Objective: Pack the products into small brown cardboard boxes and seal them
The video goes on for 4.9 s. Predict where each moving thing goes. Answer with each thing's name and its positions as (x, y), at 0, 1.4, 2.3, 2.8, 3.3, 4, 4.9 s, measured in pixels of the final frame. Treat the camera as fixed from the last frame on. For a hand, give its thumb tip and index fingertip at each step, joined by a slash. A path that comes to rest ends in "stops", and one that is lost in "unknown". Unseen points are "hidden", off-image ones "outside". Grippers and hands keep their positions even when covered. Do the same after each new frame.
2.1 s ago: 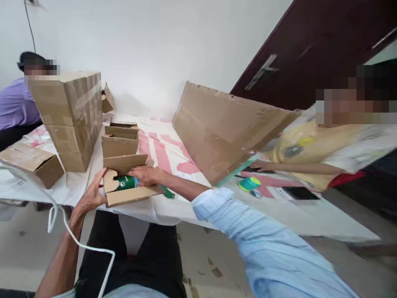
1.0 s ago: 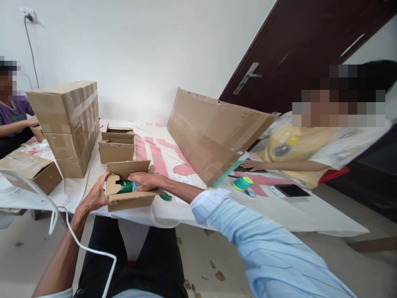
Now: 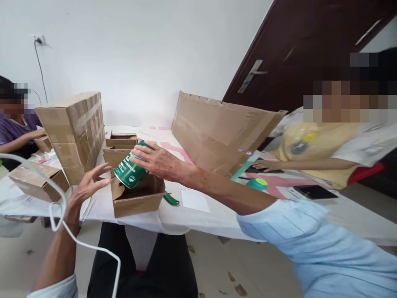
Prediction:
green can with lid: (132, 167) (128, 158) (131, 141) (133, 136) (135, 130) (131, 138) (128, 146)
left hand: (110, 181)/(109, 164) (130, 169)/(124, 158) (131, 156)/(123, 132) (133, 157)/(122, 128) (137, 157)/(126, 124) (134, 155)/(128, 133) (135, 160)/(126, 145)
right hand: (142, 167)/(126, 165) (135, 164)/(133, 157) (142, 147)/(138, 133) (145, 146)/(142, 128) (147, 149)/(146, 124) unknown

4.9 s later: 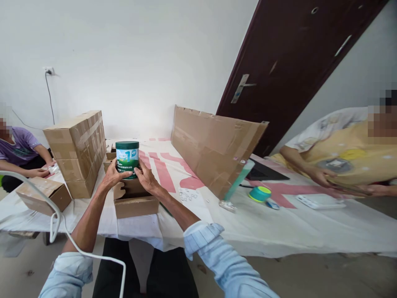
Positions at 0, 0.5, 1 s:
green can with lid: (127, 160) (96, 141) (107, 164)
small open cardboard box: (136, 199) (139, 196) (140, 190)
left hand: (133, 173)/(125, 159) (106, 156)/(98, 147) (116, 176)/(106, 166)

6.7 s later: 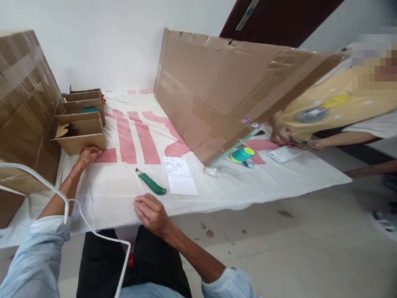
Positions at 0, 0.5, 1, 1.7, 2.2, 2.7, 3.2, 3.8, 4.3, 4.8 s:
small taped cardboard box: (9, 207) (9, 207) (9, 207) outside (28, 209) (34, 200) (108, 185) (114, 182) (116, 181) (112, 178)
green utility knife: (151, 183) (150, 182) (149, 192) (149, 192) (148, 192) (146, 183) (147, 188) (147, 196) stops
right hand: (137, 204)/(131, 205) (152, 189)/(153, 185) (152, 197)/(154, 192) (152, 198)/(154, 192) (152, 197)/(153, 192) (150, 188)/(149, 184) (150, 193)/(149, 187) (142, 181)/(139, 173) (126, 183)/(123, 176) (125, 184)/(124, 178)

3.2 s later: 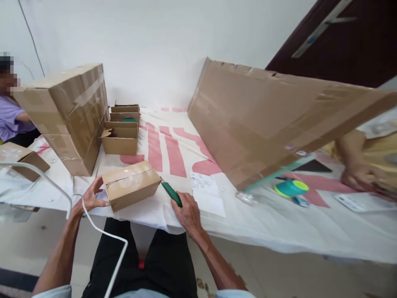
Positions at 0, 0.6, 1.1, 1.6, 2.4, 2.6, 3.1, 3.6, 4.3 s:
small taped cardboard box: (131, 185) (138, 183) (140, 182) (137, 178) (144, 174) (145, 174) (146, 174) (144, 173) (120, 167)
left hand: (109, 203)/(107, 174) (121, 206)/(107, 173) (123, 209)/(110, 176) (120, 204)/(108, 173) (129, 197)/(121, 166) (130, 198)/(123, 166) (130, 197)/(123, 167) (131, 197)/(124, 167) (113, 187)/(100, 163)
right hand: (173, 199)/(174, 193) (171, 180)/(168, 174) (155, 179)/(153, 174) (154, 180)/(153, 175) (125, 177)/(124, 177) (125, 177)/(127, 177) (124, 176)/(127, 178) (120, 167)/(122, 172) (225, 185)/(226, 190)

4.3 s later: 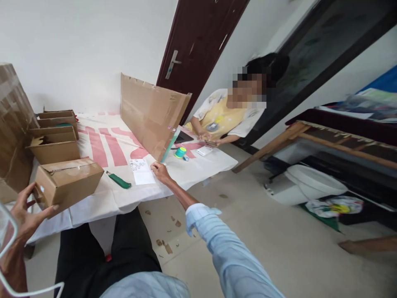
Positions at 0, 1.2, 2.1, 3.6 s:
small taped cardboard box: (68, 182) (69, 186) (71, 190) (70, 198)
green utility knife: (119, 180) (119, 180) (119, 180) (115, 173)
left hand: (57, 201)/(36, 182) (57, 205)/(38, 185) (75, 208)/(55, 182) (53, 222)/(39, 202)
right hand: (151, 166)/(152, 170) (145, 171)/(145, 172) (60, 182)/(61, 186) (118, 174)/(118, 177)

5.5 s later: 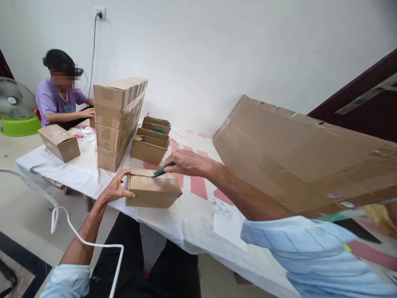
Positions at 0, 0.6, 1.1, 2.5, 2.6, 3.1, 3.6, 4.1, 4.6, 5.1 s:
small taped cardboard box: (153, 188) (154, 188) (149, 185) (148, 181) (149, 181) stops
green utility knife: (164, 169) (196, 172) (181, 199) (188, 210) stops
left hand: (135, 195)/(134, 172) (135, 195)/(135, 171) (131, 193)/(130, 166) (130, 168)/(131, 161) (131, 168)/(131, 161) (131, 168)/(132, 163) (134, 167)/(129, 175) (134, 166)/(132, 174) (137, 171)/(131, 175) (137, 170)/(132, 175)
right hand: (156, 170)/(163, 176) (192, 172)/(196, 177) (181, 204)/(179, 197) (173, 181)/(170, 171) (168, 180)/(163, 172) (153, 175)/(149, 174) (153, 175)/(151, 175) stops

